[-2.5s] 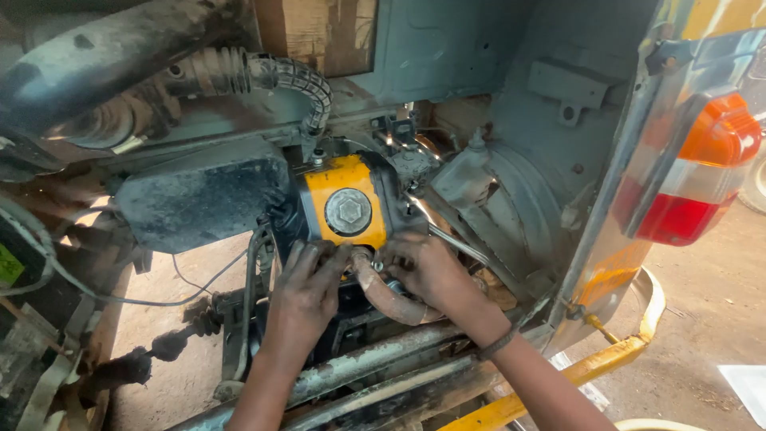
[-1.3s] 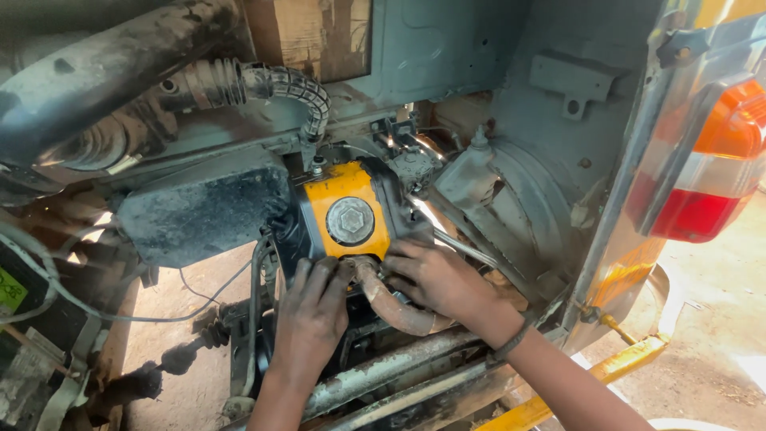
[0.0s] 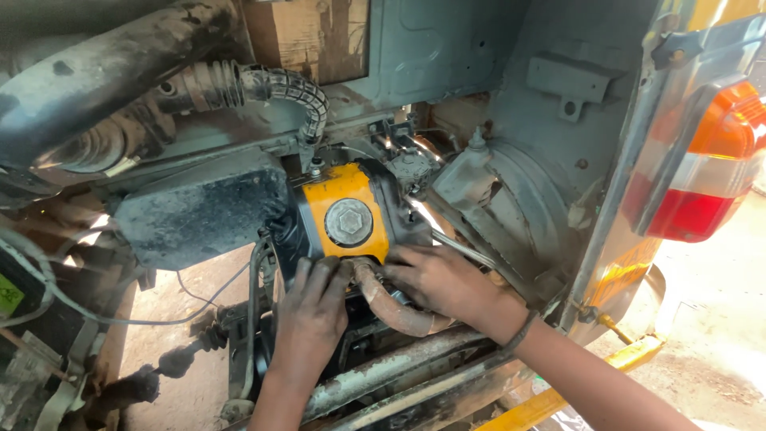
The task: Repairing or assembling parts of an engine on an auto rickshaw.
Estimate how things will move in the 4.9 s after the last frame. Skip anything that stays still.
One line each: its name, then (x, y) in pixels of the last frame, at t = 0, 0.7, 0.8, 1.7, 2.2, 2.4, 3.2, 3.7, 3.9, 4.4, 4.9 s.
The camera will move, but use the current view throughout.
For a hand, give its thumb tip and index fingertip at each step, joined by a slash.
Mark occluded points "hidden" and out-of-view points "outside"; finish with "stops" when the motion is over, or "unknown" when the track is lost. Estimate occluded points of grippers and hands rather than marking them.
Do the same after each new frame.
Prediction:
left hand: (339, 294)/(343, 268) (336, 302)/(342, 271) (338, 304)/(347, 262) (339, 304)/(349, 274) (342, 281)/(344, 259) (346, 283)/(344, 256) (343, 296)/(355, 279) (338, 287)/(347, 262) (343, 292)/(348, 265) (349, 290)/(357, 264) (351, 291)/(352, 261)
right hand: (411, 286)/(390, 269) (407, 282)/(389, 271) (414, 281)/(395, 279) (405, 278)/(397, 271) (414, 284)/(398, 278) (404, 285)/(394, 273) (397, 270)/(385, 260) (409, 275)/(391, 263) (417, 282)/(402, 277) (409, 280)/(398, 273) (404, 284)/(408, 277)

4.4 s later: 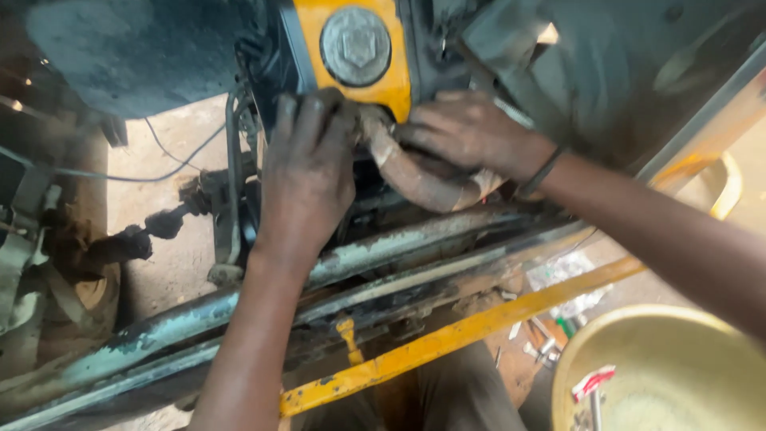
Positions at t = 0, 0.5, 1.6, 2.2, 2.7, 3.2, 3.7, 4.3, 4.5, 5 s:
olive-yellow plastic basin: (658, 377) (658, 377) (658, 377) (658, 377) (658, 377) (683, 421) (667, 319) (722, 334) stops
left hand: (339, 147)/(350, 109) (342, 148)/(343, 102) (332, 150)/(326, 111) (322, 161)/(329, 114) (345, 179)/(333, 134) (570, 291)/(598, 273) outside/(627, 427) outside/(615, 415) outside/(654, 420) outside
right hand: (420, 144)/(406, 132) (411, 150)/(418, 140) (408, 162)/(418, 144) (403, 155)/(402, 136) (552, 161)/(536, 144) outside (675, 428)/(677, 413) outside outside outside

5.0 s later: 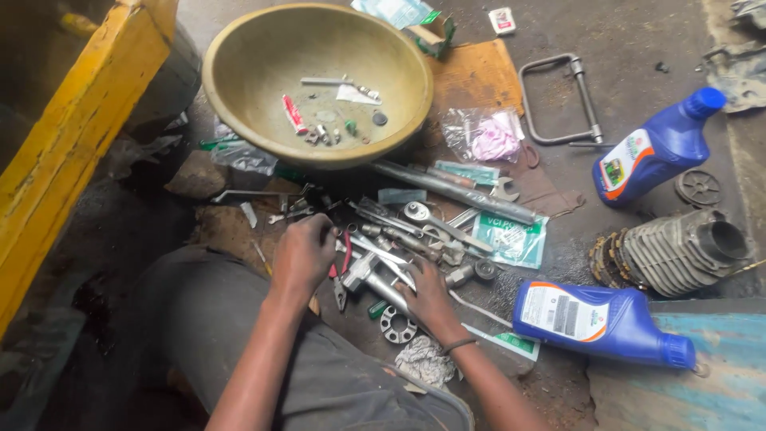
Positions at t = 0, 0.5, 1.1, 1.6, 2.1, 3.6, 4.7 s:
olive-yellow plastic basin: (318, 86) (318, 86) (318, 86) (318, 86) (295, 74) (183, 38) (183, 38)
long offset ring spanner: (255, 194) (255, 194) (255, 194) (255, 194) (255, 194) hidden outside
steel hammer: (383, 289) (383, 289) (383, 289) (370, 279) (346, 262) hidden hidden
short flat silver spanner: (378, 251) (353, 262) (326, 273) (297, 276) (297, 276) hidden hidden
left hand: (336, 228)/(334, 224) (321, 229)/(320, 222) (332, 236)/(322, 223) (239, 196)/(200, 185) (148, 221)/(171, 220) unknown
right hand: (400, 285)/(411, 257) (409, 298)/(402, 267) (440, 294)/(442, 289) (391, 309)/(418, 292) (328, 134)/(321, 134) unknown

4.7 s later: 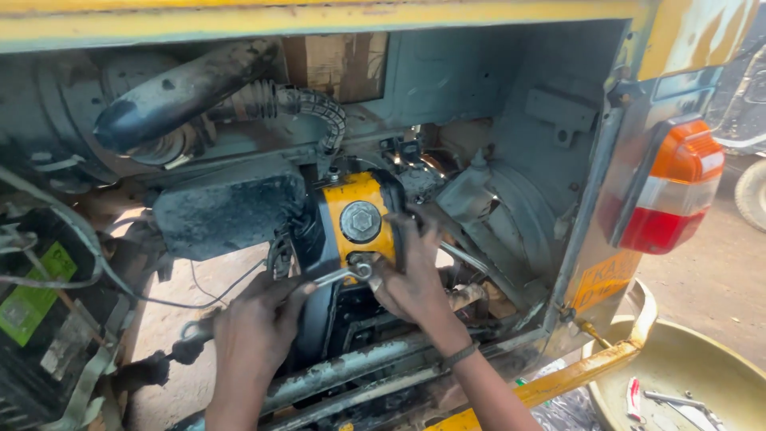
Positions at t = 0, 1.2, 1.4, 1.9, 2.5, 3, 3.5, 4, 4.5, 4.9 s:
long offset ring spanner: (281, 297) (293, 251) (274, 265) (267, 278) (301, 316) (411, 188) (186, 338) (219, 353) (232, 342) (296, 253)
left hand: (311, 294)/(305, 278) (339, 252)/(316, 232) (286, 261)/(297, 268) (266, 270)/(278, 267) (280, 310)/(295, 302) (380, 220)/(375, 202) (210, 308)/(228, 300) (246, 320)/(258, 316) (266, 308)/(278, 303) (313, 257)/(292, 249)
right hand: (381, 253)/(391, 214) (379, 256)/(377, 239) (393, 235)/(384, 228) (365, 270)/(359, 254) (364, 264)/(360, 252) (372, 267)/(378, 255) (363, 261)/(364, 251) (369, 245)/(408, 192) (360, 257)/(364, 181) (366, 259)/(359, 183)

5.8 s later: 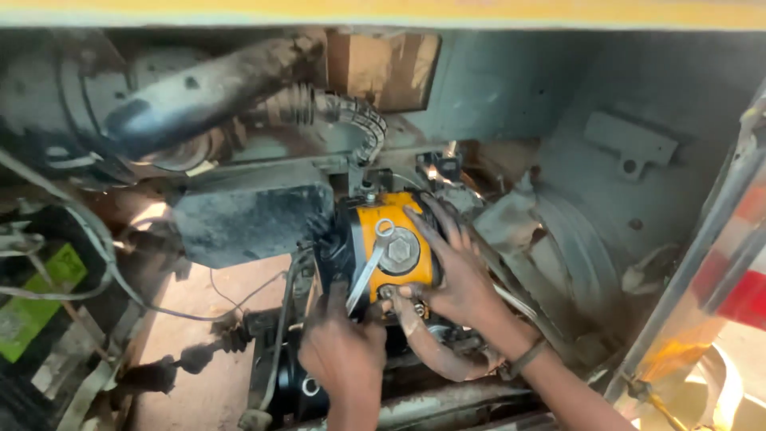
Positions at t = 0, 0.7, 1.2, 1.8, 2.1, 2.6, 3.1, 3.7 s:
long offset ring spanner: (354, 299) (348, 318) (348, 312) (347, 315) (342, 308) (341, 312) (313, 305) (299, 305)
left hand: (379, 298)/(338, 273) (363, 315)/(331, 288) (363, 307)/(333, 288) (357, 309)/(335, 292) (354, 298)/(329, 283) (352, 302)/(332, 291) (337, 304)/(326, 303) (328, 305)/(323, 302)
right hand: (398, 291)/(407, 205) (441, 320)/(433, 300) (450, 319)/(433, 303) (444, 317)/(428, 300) (440, 313)/(427, 294) (449, 311)/(434, 293) (438, 311)/(432, 298) (438, 309)/(440, 296)

